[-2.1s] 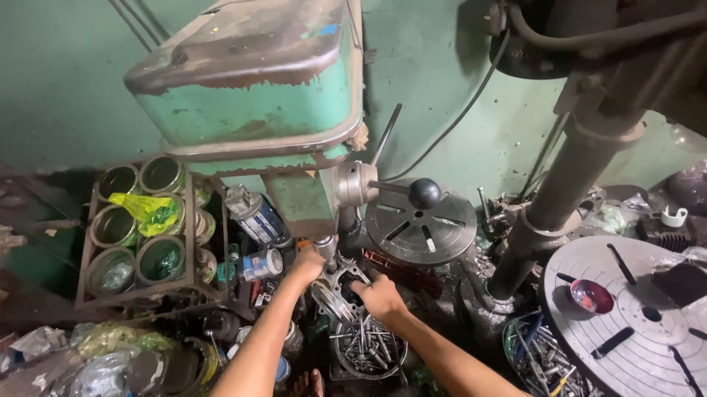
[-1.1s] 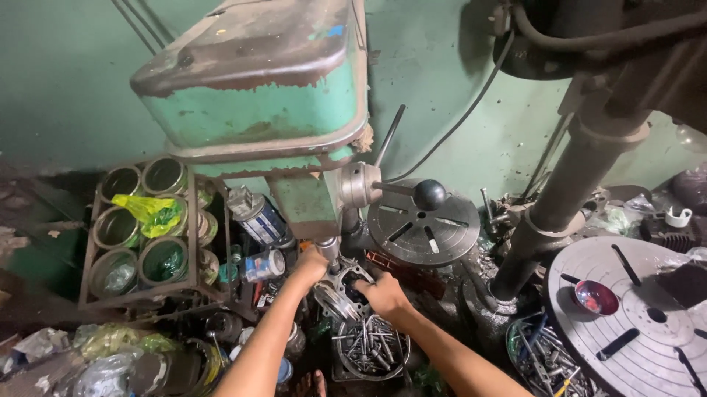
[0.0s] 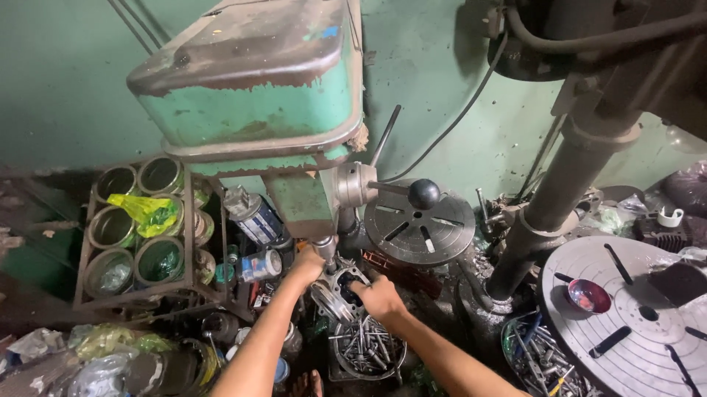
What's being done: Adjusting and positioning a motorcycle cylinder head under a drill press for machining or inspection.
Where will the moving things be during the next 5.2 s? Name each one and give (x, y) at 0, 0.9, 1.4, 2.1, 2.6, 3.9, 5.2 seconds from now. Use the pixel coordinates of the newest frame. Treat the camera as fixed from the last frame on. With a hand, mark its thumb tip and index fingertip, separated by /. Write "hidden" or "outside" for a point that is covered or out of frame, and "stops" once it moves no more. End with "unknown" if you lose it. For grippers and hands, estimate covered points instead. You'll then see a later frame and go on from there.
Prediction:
steel wrench: hidden hidden hidden hidden hidden (419, 270) (393, 314)
left hand: (340, 255)/(334, 258) (339, 258)/(332, 262) (331, 259)/(331, 263) (327, 259)/(334, 265) (326, 259)/(334, 262) (308, 278)/(312, 284) (297, 288)/(304, 292)
right hand: (342, 290)/(358, 288) (344, 289)/(357, 286) (344, 288)/(357, 284) (352, 286)/(367, 278) (354, 287)/(361, 270) (387, 244)/(393, 241) (374, 297)/(363, 309)

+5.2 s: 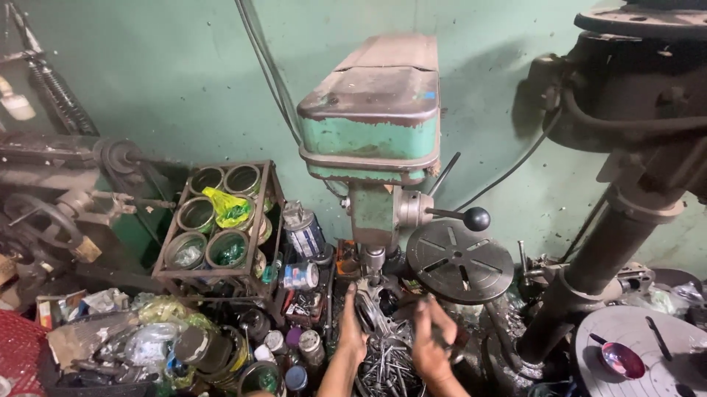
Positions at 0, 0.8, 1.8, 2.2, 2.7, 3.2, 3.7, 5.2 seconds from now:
silver motorcycle cylinder head: (379, 307) (384, 306) (393, 344) (396, 316) (387, 316) (388, 309) (384, 308) (377, 309)
steel wrench: (433, 323) (353, 316) hidden hidden hidden hidden (465, 309) (354, 312)
left hand: (353, 284)/(351, 295) (352, 300)/(356, 310) (371, 305)/(391, 329) (369, 308)/(384, 311) (357, 311)/(372, 330) (361, 285)/(353, 303) (362, 282)/(364, 299) (343, 301)/(350, 321)
right hand: (418, 305)/(407, 314) (385, 291)/(387, 298) (399, 329)/(402, 334) (410, 316)/(412, 331) (396, 325)/(402, 342) (386, 316)/(388, 339) (468, 278)/(470, 287) (346, 335)/(344, 329)

